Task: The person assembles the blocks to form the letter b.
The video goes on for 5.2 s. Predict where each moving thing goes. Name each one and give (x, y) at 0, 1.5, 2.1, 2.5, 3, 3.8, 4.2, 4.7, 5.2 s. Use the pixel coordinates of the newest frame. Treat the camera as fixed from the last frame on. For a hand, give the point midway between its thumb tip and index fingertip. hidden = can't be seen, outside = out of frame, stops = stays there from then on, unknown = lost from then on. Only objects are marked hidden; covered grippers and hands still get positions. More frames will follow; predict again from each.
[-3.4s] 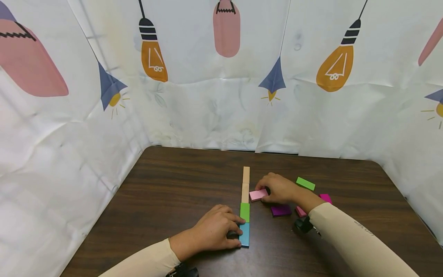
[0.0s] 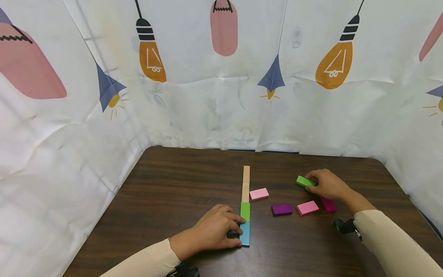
green block: (305, 182) (283, 191) (280, 193) stops
right hand: (301, 185) (279, 196) (275, 198) (274, 200) (274, 200) (274, 200) (274, 198) (278, 204) (274, 215)

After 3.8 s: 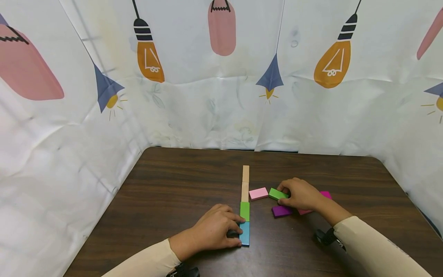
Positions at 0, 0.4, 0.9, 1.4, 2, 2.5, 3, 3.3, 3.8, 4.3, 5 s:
purple block: (282, 211) (282, 211) (282, 211) (280, 211) (279, 214) (275, 223) stops
rose pink block: (304, 212) (304, 212) (304, 212) (304, 212) (304, 212) (304, 212) (306, 207) (307, 207) (311, 223) (313, 234) (313, 234)
right hand: (273, 200) (273, 198) (277, 203) (274, 214) (270, 218) (266, 226) (296, 209) (302, 210) (306, 227) (309, 231) (325, 206)

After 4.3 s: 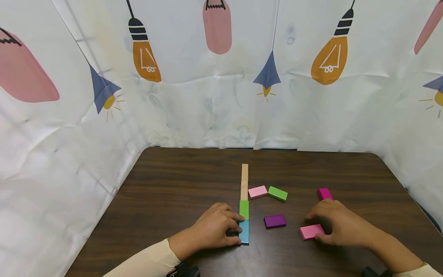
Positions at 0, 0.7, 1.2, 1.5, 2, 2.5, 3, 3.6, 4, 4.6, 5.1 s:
magenta block: (325, 194) (325, 194) (326, 197) (325, 196) (315, 199) (306, 202) (300, 206) (295, 208) stops
right hand: (308, 229) (324, 203) (325, 202) (323, 202) (313, 206) (304, 209) (298, 212) (293, 214) stops

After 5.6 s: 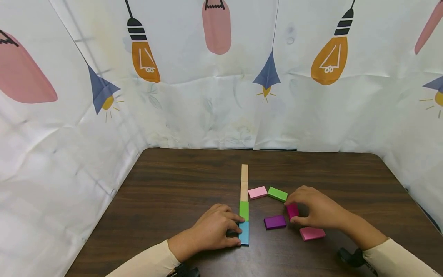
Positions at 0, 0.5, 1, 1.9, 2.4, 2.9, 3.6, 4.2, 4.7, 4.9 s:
purple block: (275, 222) (275, 223) (273, 223) (262, 232) stops
right hand: (284, 216) (272, 226) (269, 227) (256, 236) (255, 237) (255, 238) (275, 224) (303, 234) stops

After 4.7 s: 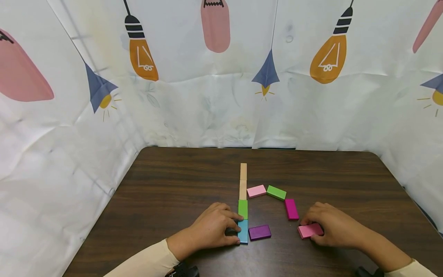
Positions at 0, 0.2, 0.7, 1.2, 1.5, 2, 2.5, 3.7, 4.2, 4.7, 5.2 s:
rose pink block: (310, 230) (308, 228) (297, 224) (286, 226) (283, 226) stops
right hand: (302, 235) (300, 233) (289, 229) (279, 230) (275, 230) (273, 231) (273, 231) (289, 215) stops

